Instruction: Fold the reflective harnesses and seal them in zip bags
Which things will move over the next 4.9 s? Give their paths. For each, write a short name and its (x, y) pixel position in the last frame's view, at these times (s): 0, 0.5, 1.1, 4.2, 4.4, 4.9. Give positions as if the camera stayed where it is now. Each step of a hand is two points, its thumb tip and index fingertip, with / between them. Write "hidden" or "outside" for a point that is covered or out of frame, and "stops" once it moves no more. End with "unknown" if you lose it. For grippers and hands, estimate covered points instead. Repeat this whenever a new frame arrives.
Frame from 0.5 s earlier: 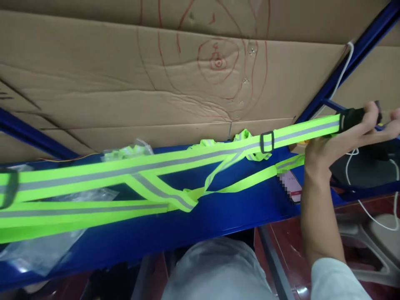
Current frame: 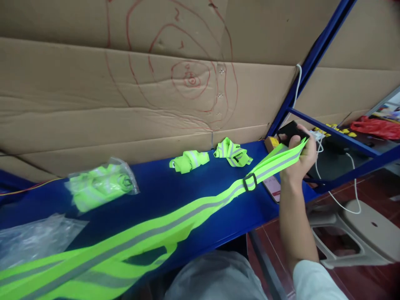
neon green reflective harness: (162, 229) (108, 257) (135, 245) (168, 231) (166, 219) (179, 217)
right hand: (296, 136)/(298, 127) (278, 115)/(272, 111) (186, 117)/(184, 106) (217, 173)/(223, 180) (218, 171)/(224, 178) (220, 170)/(224, 175)

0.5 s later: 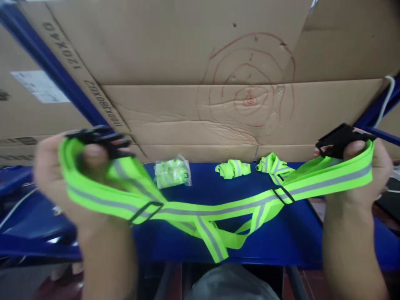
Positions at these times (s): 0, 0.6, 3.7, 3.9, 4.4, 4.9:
neon green reflective harness: (212, 213) (227, 212) (208, 225) (209, 214) (219, 216) (226, 212)
left hand: (114, 139)/(88, 137) (224, 137)/(210, 130) unknown
right hand: (356, 138)/(345, 133) (268, 135)/(262, 126) (259, 185)/(263, 195) (259, 184)/(265, 193) (263, 184)/(265, 189) (266, 177)/(272, 184)

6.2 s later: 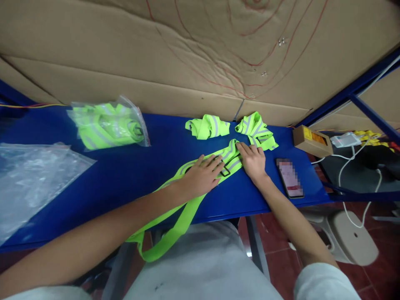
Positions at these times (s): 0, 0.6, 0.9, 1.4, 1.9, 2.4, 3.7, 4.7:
neon green reflective harness: (191, 179) (188, 188) (188, 186) (194, 187) (196, 187) (203, 184) (206, 173) (211, 167)
left hand: (219, 178)/(223, 166) (209, 193)/(210, 171) (210, 193)/(211, 170) (221, 182)/(221, 162) (224, 183)/(223, 162) (228, 172)/(220, 155) (228, 177)/(215, 156) (221, 181)/(211, 166)
right hand: (244, 152)/(238, 142) (240, 153)/(238, 147) (238, 153)/(241, 150) (234, 158)/(233, 155) (234, 150)/(237, 147) (228, 156)/(225, 154) (223, 156)/(226, 150) (218, 162)/(221, 151)

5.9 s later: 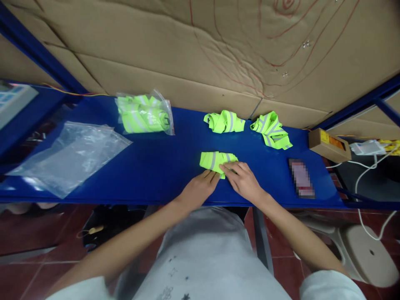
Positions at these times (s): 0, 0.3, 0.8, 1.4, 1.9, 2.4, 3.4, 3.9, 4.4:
neon green reflective harness: (217, 162) (217, 160) (216, 157) (215, 155) (219, 146) (217, 143) (209, 160) (225, 153) (230, 148)
clear zip bag: (74, 158) (74, 158) (74, 158) (74, 158) (74, 158) (74, 158) (74, 158) (83, 153) (79, 142)
left hand: (214, 182)/(219, 177) (217, 178)/(219, 177) (222, 172)/(218, 169) (213, 168)/(219, 162) (214, 159)/(215, 157) (215, 156)/(216, 151) (216, 154)/(217, 157) (111, 139)/(63, 116) (123, 147)/(90, 116)
right hand: (228, 176)/(216, 167) (222, 183)/(217, 168) (220, 169)/(220, 168) (219, 166)/(219, 164) (221, 160)/(214, 154) (216, 154)/(216, 150) (211, 165)/(212, 153) (226, 157)/(228, 145) (231, 151)/(235, 141)

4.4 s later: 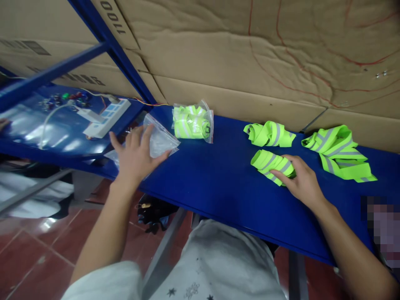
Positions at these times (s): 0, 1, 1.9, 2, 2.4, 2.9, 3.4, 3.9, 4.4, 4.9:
neon green reflective harness: (273, 167) (266, 190) (266, 193) (266, 194) (268, 196) (270, 194) (266, 194) (265, 195) (261, 200) (261, 200)
clear zip bag: (145, 145) (220, 181) (225, 184) (225, 183) (226, 186) (232, 179) (230, 183) (231, 186) (227, 188) (234, 199)
left hand: (172, 151)/(155, 125) (241, 202)/(243, 165) (251, 217)/(253, 170) (250, 213)/(251, 171) (256, 211)/(258, 177) (268, 218)/(270, 172) (266, 216)/(267, 172) (269, 220)/(266, 174) (266, 224)/(264, 178) (286, 228)/(268, 204)
right hand: (273, 171)/(280, 159) (262, 188)/(265, 179) (262, 190)/(264, 181) (261, 190)/(264, 184) (262, 193)/(264, 185) (268, 188)/(259, 181) (264, 181)/(261, 188) (264, 182)/(267, 180) (264, 224)/(254, 183) (275, 207)/(266, 204)

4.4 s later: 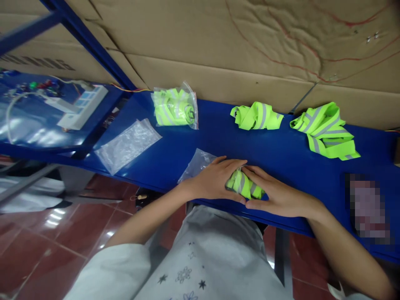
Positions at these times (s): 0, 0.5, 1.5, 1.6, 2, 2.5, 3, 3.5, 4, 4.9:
neon green reflective harness: (244, 183) (243, 183) (227, 189) (228, 187) (236, 189) (245, 179) (238, 175) (232, 168) (232, 169) (232, 182)
clear zip bag: (211, 173) (217, 184) (220, 190) (220, 188) (232, 186) (244, 176) (238, 169) (233, 163) (232, 164) (230, 178)
left hand: (248, 205)/(248, 161) (264, 207)/(251, 186) (243, 175)/(238, 176) (243, 173)/(239, 178) (253, 167)/(260, 168) (253, 156)/(254, 148) (242, 147)/(236, 147) (237, 137)/(233, 142) (239, 139)/(238, 142) (246, 155)/(242, 157)
right hand: (246, 206)/(238, 167) (253, 188)/(249, 187) (245, 183)/(238, 166) (245, 186)/(238, 166) (254, 179)/(249, 174) (259, 161)/(266, 163) (269, 155)/(271, 157) (263, 159)/(267, 165) (261, 155)/(262, 160) (252, 162)/(254, 164)

